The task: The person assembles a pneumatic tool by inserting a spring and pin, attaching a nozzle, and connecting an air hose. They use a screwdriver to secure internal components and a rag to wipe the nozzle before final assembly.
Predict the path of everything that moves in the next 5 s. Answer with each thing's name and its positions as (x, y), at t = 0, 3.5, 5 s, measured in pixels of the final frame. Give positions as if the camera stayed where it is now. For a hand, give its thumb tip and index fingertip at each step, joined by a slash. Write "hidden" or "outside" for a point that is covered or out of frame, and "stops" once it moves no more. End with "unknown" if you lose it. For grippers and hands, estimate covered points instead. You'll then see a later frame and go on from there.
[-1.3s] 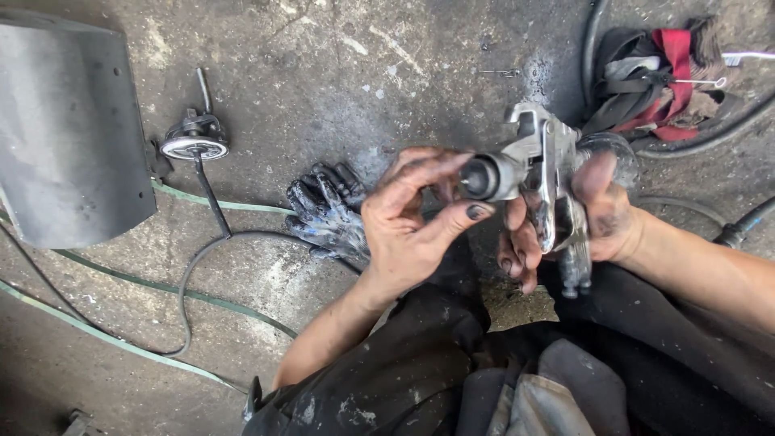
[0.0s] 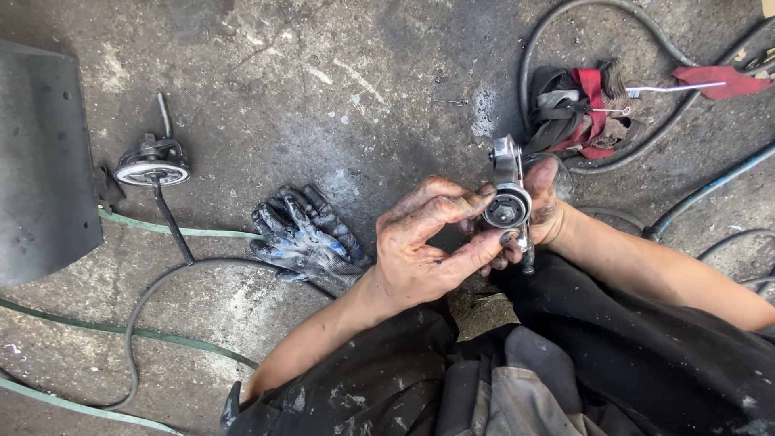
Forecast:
silver spray gun: (509, 194) (136, 277) (134, 219)
open cardboard box: hidden (524, 165) (262, 120)
threaded metal connector: hidden (444, 142) (178, 88)
left hand: (495, 237)/(487, 199) (136, 349)/(119, 285) (132, 260)/(120, 239)
right hand: (547, 156)/(497, 195) (616, 209)/(591, 200) (241, 90)/(224, 93)

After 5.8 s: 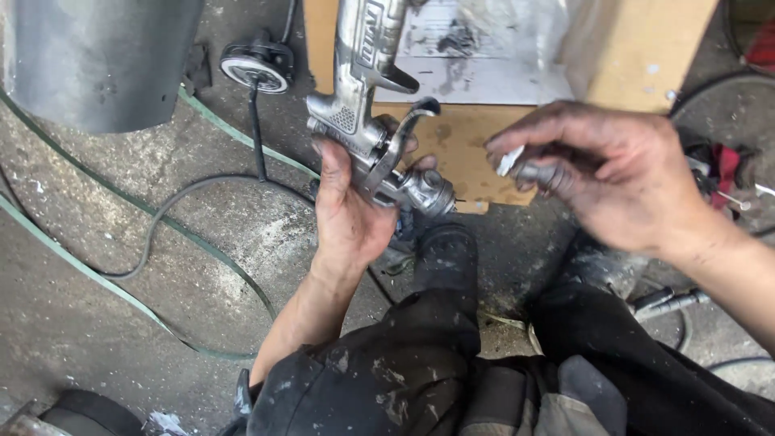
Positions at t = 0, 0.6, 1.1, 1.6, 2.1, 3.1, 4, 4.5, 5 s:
silver spray gun: (361, 115) (464, 149) (487, 148) (502, 150) (506, 145) (465, 142) (462, 170) (408, 182) (332, 159)
small metal hose fitting: (511, 160) (517, 234) (533, 233) (535, 233) (536, 232) (576, 218) (565, 241) (576, 234) (496, 129)
left hand: (334, 151)/(360, 112) (426, 158)/(452, 132) (440, 162)/(457, 141) (461, 159)/(486, 138) (465, 155)/(491, 143) (427, 153)/(459, 133) (421, 164)/(447, 138) (375, 168)/(425, 159) (305, 156)/(353, 153)
right hand: (522, 176)/(503, 147) (547, 238)/(534, 225) (558, 249)/(543, 226) (560, 234)/(546, 221) (552, 231)/(544, 219) (596, 235)/(574, 199) (583, 253)/(556, 217) (598, 245)/(571, 214) (497, 72)/(464, 69)

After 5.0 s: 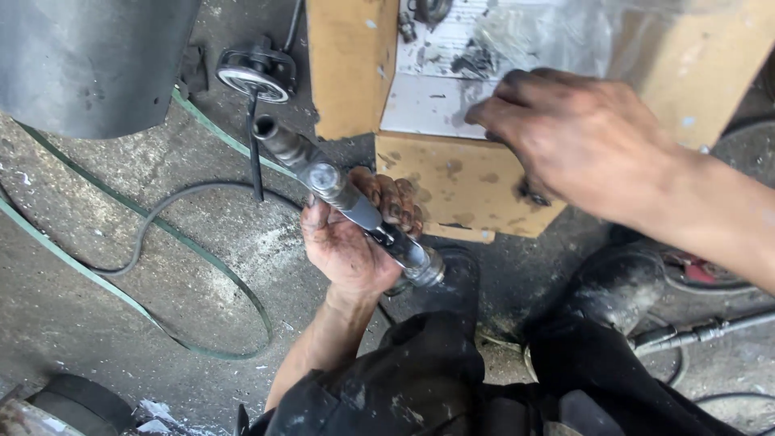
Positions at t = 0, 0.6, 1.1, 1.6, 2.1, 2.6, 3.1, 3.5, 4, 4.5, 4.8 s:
silver spray gun: (345, 200) (326, 147) (326, 161) (332, 160) (335, 156) (316, 143) (315, 138) (313, 139) (307, 142) stops
small metal hose fitting: (517, 174) (454, 70) (460, 84) (464, 82) (468, 81) (471, 79) (463, 78) (453, 74) (460, 65) hidden hidden
threaded metal connector: (407, 28) (407, 28) (407, 28) (407, 28) (407, 28) (407, 28) (407, 28) (407, 28) (407, 28) (418, 30) (430, 28)
left hand: (317, 194)/(368, 195) (306, 178)/(327, 141) (301, 187)/(324, 148) (303, 191)/(324, 156) (308, 195)/(320, 167) (294, 188)/(309, 150) (293, 178)/(311, 145) (292, 179)/(308, 146) (287, 179)/(309, 137) stops
right hand: (524, 116)/(488, 108) (478, 60)/(452, 48) (479, 71)/(461, 71) (490, 76)/(474, 72) (495, 80)/(467, 66) (501, 64)/(474, 57) (503, 68)/(461, 54) (487, 64)/(452, 60) (497, 58)/(464, 45) (445, 28)/(441, 17) (461, 33)/(433, 20)

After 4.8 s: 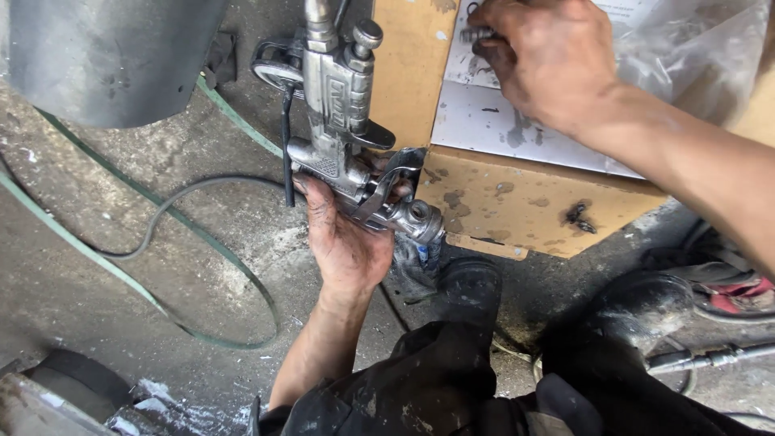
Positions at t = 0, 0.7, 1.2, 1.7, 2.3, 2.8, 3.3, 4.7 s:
silver spray gun: (337, 145) (484, 179) (518, 193) (524, 195) (562, 214) (608, 235) stops
threaded metal connector: (477, 35) (611, 262) (641, 303) (645, 315) (609, 313) (603, 313) (597, 310) (598, 299)
left hand: (311, 185)/(339, 146) (435, 207)/(476, 177) (469, 217)/(505, 186) (476, 218)/(510, 191) (511, 229)/(546, 205) (550, 243)/(583, 231) (560, 237)/(579, 237) (554, 240)/(577, 225)
right hand: (504, 40)/(475, 24) (636, 282)/(626, 255) (665, 325)/(665, 307) (651, 339)/(651, 313) (631, 340)/(628, 315) (618, 324)/(620, 306) (601, 317)/(617, 326) (598, 312)/(614, 295)

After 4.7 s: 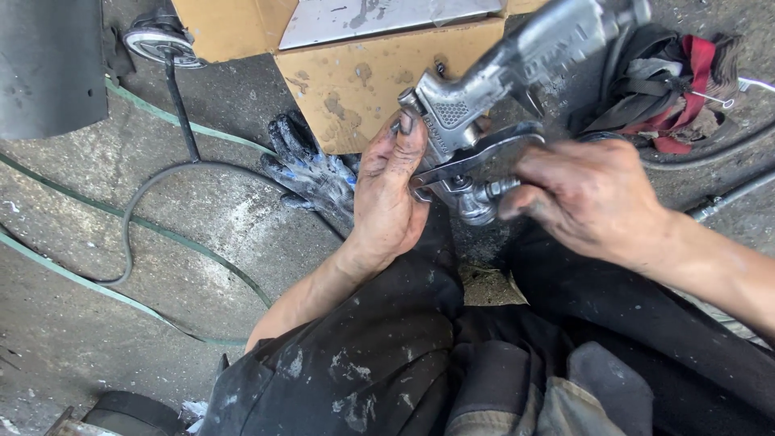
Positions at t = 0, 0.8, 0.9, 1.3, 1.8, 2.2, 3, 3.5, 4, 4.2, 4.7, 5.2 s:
silver spray gun: (466, 109) (484, 105) (475, 105) (522, 134) (520, 132) (520, 128) (484, 104) (505, 131) (569, 130) (633, 198) (595, 196) (544, 243)
threaded metal connector: (501, 188) (516, 186) (517, 185) (531, 205) (543, 207) (533, 209) (523, 208) (517, 207) (609, 232) (620, 221) (645, 196) hidden
left hand: (414, 133)/(435, 113) (421, 130)/(460, 112) (420, 137)/(453, 121) (472, 154)/(491, 148) (468, 147)/(482, 153) (468, 148)/(490, 136) (429, 120)/(464, 114) (461, 151)/(476, 149) (518, 188)/(492, 196) (575, 308)/(581, 173) (573, 172)/(568, 166) (549, 216)/(539, 178)
right hand: (498, 199)/(513, 179) (514, 196)/(517, 174) (518, 197)/(517, 165) (540, 210)/(546, 208) (549, 213)/(551, 204) (547, 207)/(552, 231) (528, 197)/(519, 171) (528, 206)/(527, 210) (627, 230)/(614, 227) (666, 193)/(640, 253) (611, 213)/(655, 165) (591, 205)/(587, 183)

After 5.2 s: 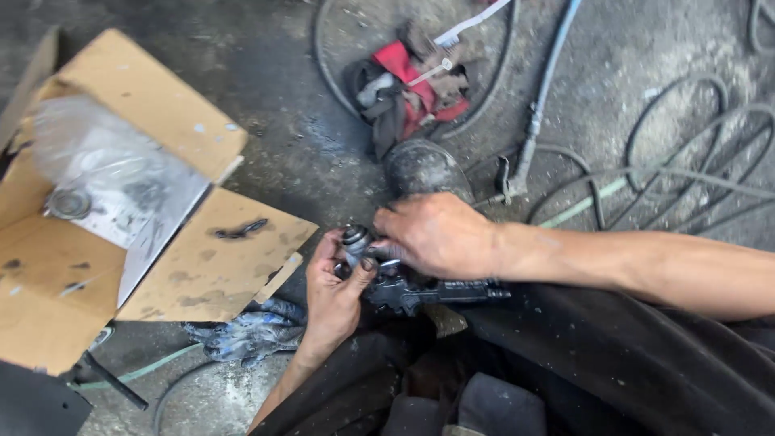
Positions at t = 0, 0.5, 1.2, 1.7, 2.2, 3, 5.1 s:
silver spray gun: (394, 281) (329, 247) (441, 65) (359, 111) (210, 316) (170, 299) (292, 269)
left hand: (377, 262)/(359, 236) (295, 243)/(297, 200) (467, 8)/(464, 15) (348, 76)/(382, 61) (112, 289)/(149, 236) (67, 276)/(114, 232) (217, 244)/(227, 206)
right hand: (387, 242)/(383, 222) (682, 186)/(679, 177) (677, 228)/(682, 220) (699, 176)/(698, 166) outside outside unknown

